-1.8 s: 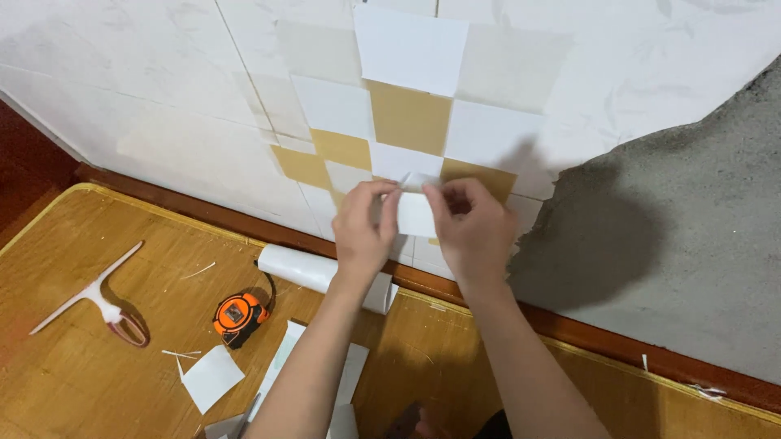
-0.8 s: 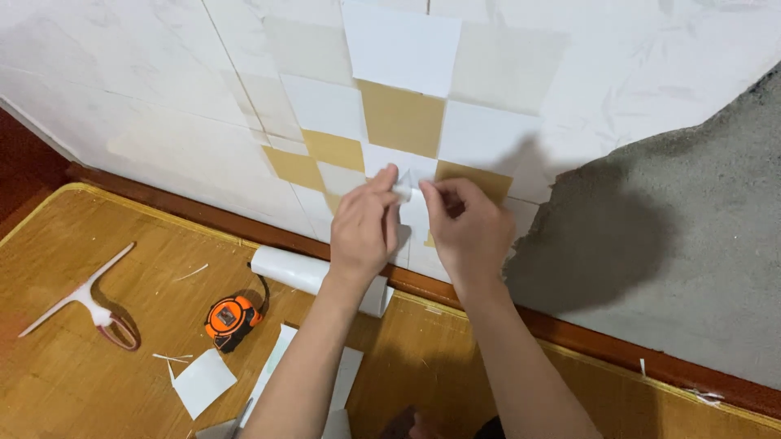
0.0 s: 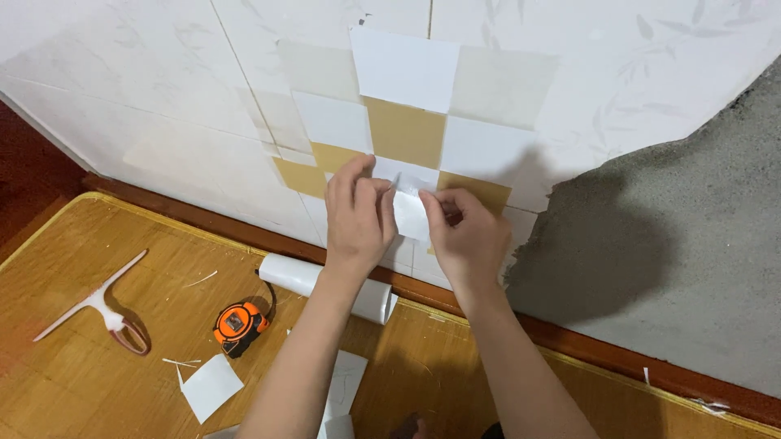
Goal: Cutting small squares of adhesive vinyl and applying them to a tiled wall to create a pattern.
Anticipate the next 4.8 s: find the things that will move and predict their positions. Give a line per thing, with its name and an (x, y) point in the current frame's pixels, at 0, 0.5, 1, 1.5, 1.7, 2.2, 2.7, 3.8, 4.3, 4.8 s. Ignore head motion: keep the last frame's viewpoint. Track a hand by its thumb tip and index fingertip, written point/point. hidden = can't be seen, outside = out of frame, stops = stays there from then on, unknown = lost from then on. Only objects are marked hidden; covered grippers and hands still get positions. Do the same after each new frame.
gold adhesive vinyl square: (410, 207) (412, 206) (403, 213) (405, 216) (404, 215) (407, 214) (396, 227) (387, 236) (384, 228) (389, 212)
small white backing paper square: (411, 217) (412, 216) (404, 223) (404, 226) (403, 223) (408, 222) (389, 233) (385, 242) (381, 234) (385, 219)
large white vinyl sheet with printed backing: (336, 382) (336, 382) (336, 382) (336, 382) (336, 382) (336, 382) (336, 382) (315, 378) (324, 367) (306, 377)
left hand: (391, 186)/(385, 189) (392, 188)/(387, 192) (382, 192)/(379, 196) (390, 191)/(381, 199) (391, 192)/(367, 197) (407, 196)/(374, 201) (283, 353)/(267, 338) (307, 437)/(265, 393) (288, 419)/(285, 396) (279, 421)/(280, 411)
right hand: (424, 194)/(434, 205) (426, 194)/(435, 207) (424, 204)/(430, 212) (423, 203)/(431, 213) (421, 201)/(434, 225) (423, 200)/(442, 237) (384, 262)/(385, 235) (409, 268)/(414, 208) (397, 266)/(408, 211) (399, 261)/(410, 201)

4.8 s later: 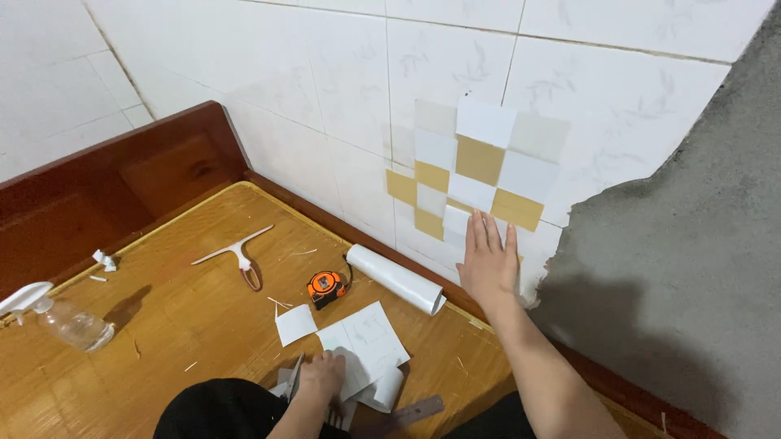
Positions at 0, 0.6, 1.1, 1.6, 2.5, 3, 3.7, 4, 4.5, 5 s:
white slotted plastic scraper: (342, 409) (344, 410) (340, 406) (359, 360) (371, 349) (399, 281) (466, 231) (467, 228) (471, 252) (465, 239)
large white vinyl sheet with printed backing: (364, 348) (377, 347) (372, 341) (368, 319) (363, 316) stops
curled grid-printed backing paper: (384, 389) (384, 391) (382, 388) (420, 365) stops
left hand: (338, 373)/(338, 369) (338, 395)/(360, 378) (312, 412)/(340, 366) (348, 328)/(344, 337) (370, 328)/(381, 333) (369, 296)/(393, 281) (451, 227)/(465, 213) (447, 227)/(462, 215) (441, 264)/(423, 240) (438, 239)/(439, 238)
right hand: (459, 261)/(476, 217) (452, 260)/(476, 216) (475, 255)/(477, 209) (504, 250)/(483, 217) (402, 324)/(402, 324) (426, 297)/(425, 273) (476, 249)/(466, 230) (470, 247)/(463, 228) (467, 267)/(456, 238) (453, 261)/(448, 233)

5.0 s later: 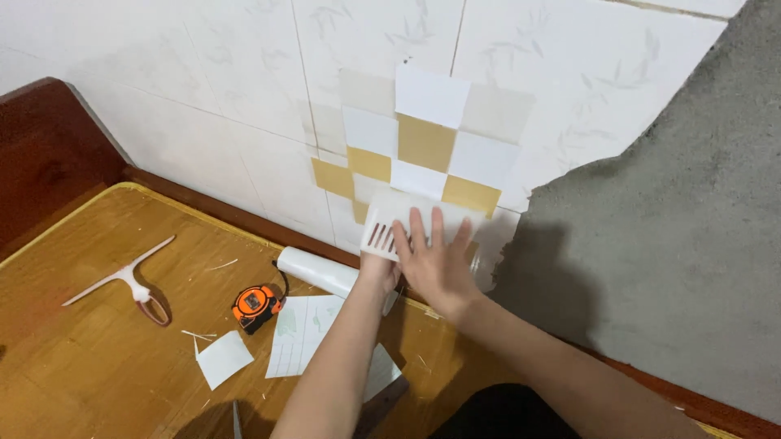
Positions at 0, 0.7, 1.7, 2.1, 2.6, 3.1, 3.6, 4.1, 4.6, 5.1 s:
small white backing paper square: hidden (407, 215) (407, 214) (408, 216) (411, 219) (413, 219) (407, 220) (407, 231) (404, 231) (403, 236)
white slotted plastic scraper: (419, 229) (401, 186) (409, 191) (407, 187) (413, 178) (410, 186) (404, 182) (412, 191) (405, 196) (405, 187)
left hand: (386, 228)/(387, 226) (392, 222)/(395, 210) (412, 226)/(413, 224) (408, 225)/(412, 222) (406, 227)/(411, 225) (408, 226)/(410, 228) (403, 229)/(404, 237) (399, 244)/(403, 254) (395, 259)/(398, 263) (388, 236)/(380, 240)
right hand: (408, 256)/(398, 225) (438, 213)/(408, 182) (445, 205)/(420, 202) (440, 198)/(424, 193) (436, 194)/(434, 191) (434, 200)/(435, 192) (430, 197)/(430, 190) (436, 207)/(435, 199) (437, 206)/(429, 199) (440, 202)/(432, 192)

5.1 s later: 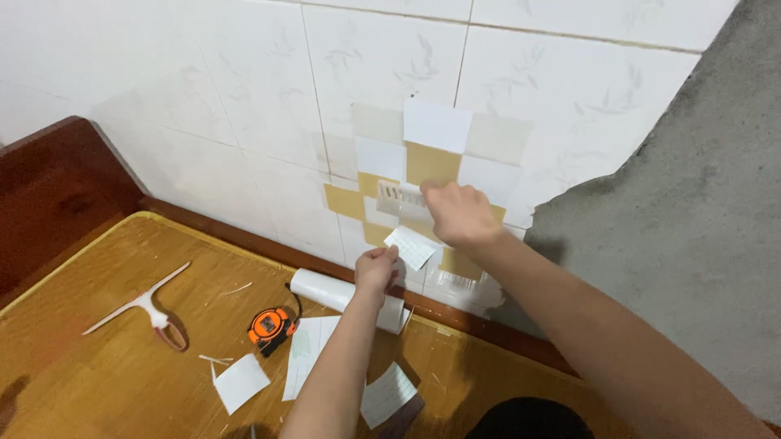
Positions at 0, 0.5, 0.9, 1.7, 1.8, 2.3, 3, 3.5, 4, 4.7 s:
small white backing paper square: (411, 248) (418, 249) (414, 243) (393, 352) stops
white slotted plastic scraper: (411, 201) (405, 198) (412, 210) (416, 216) (419, 221) (434, 224) (429, 244) (441, 251) (428, 215) (378, 209)
left hand: (396, 248)/(389, 252) (396, 257)/(392, 259) (400, 253)/(402, 264) (377, 265)/(350, 242) (375, 245)/(347, 218) (410, 237)/(394, 226) (400, 266)/(409, 235) (403, 282)/(413, 251) (419, 229)/(412, 219) (375, 220)/(367, 220)
right hand: (446, 214)/(438, 204) (441, 210)/(430, 200) (447, 210)/(435, 203) (443, 220)/(432, 204) (445, 218)/(438, 215) (434, 240)/(422, 220) (421, 269)/(410, 251) (424, 271)/(415, 256) (595, 19)/outside (559, 44)/outside

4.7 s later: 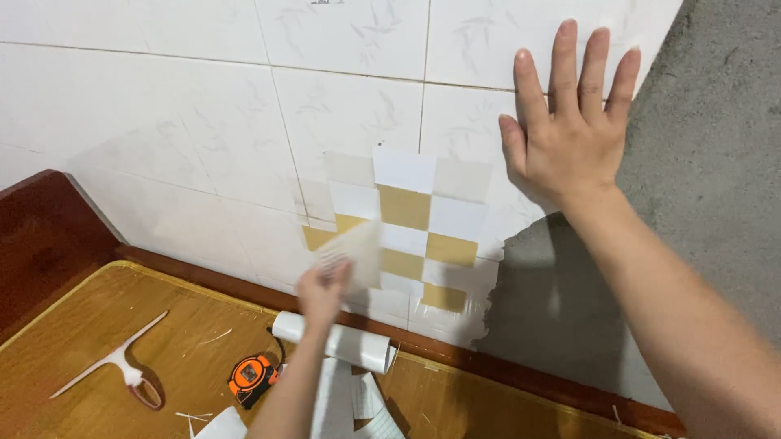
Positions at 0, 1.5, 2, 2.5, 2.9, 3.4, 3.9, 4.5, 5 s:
white slotted plastic scraper: (350, 254) (406, 287) (403, 279) (367, 268) (391, 268) (399, 269) (394, 267) (410, 268) (391, 255)
left hand: (347, 265)/(340, 265) (406, 303)/(422, 272) (402, 305)/(399, 278) (393, 295)/(376, 269) (416, 299)/(390, 271) (426, 296)/(400, 272) (422, 294)/(397, 266) (431, 295)/(420, 277) (416, 283)/(387, 255)
right hand: (502, 102)/(517, 48) (452, 244)/(435, 230) (405, 303)/(392, 276) (396, 292)/(378, 262) (453, 230)/(451, 172) (432, 261)/(435, 271) (441, 299)/(435, 286) (447, 299)/(450, 300) (449, 311)/(439, 292)

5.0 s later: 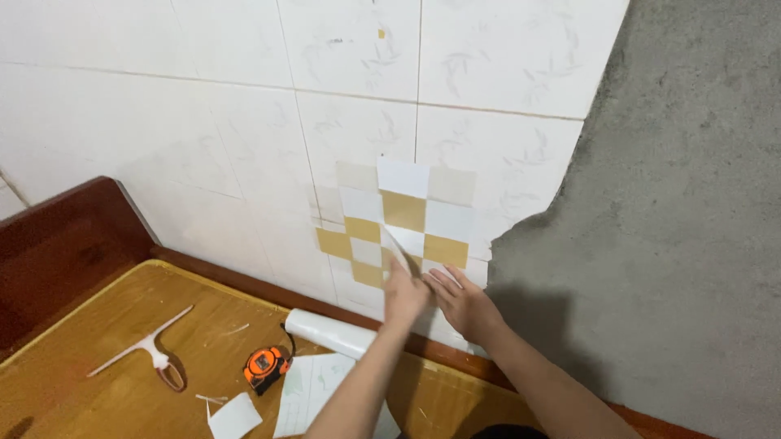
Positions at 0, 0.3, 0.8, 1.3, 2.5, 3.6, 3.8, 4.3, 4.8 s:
white slotted plastic scraper: (398, 254) (413, 248) (375, 227) (428, 245) (406, 296) (398, 258) (402, 277) (386, 272) (334, 356)
left hand: (418, 279)/(394, 255) (424, 274)/(398, 245) (387, 264)/(368, 230) (429, 262)/(437, 227) (409, 317)/(432, 293) (397, 291)/(388, 254) (426, 306)/(400, 282) (403, 301)/(399, 284) (309, 361)/(331, 355)
right hand: (448, 307)/(440, 290) (444, 306)/(435, 289) (446, 306)/(428, 284) (453, 331)/(437, 303) (489, 337)/(478, 304) (414, 304)/(411, 287) (433, 301)/(434, 298) (442, 301)/(442, 302) (399, 376)/(408, 373)

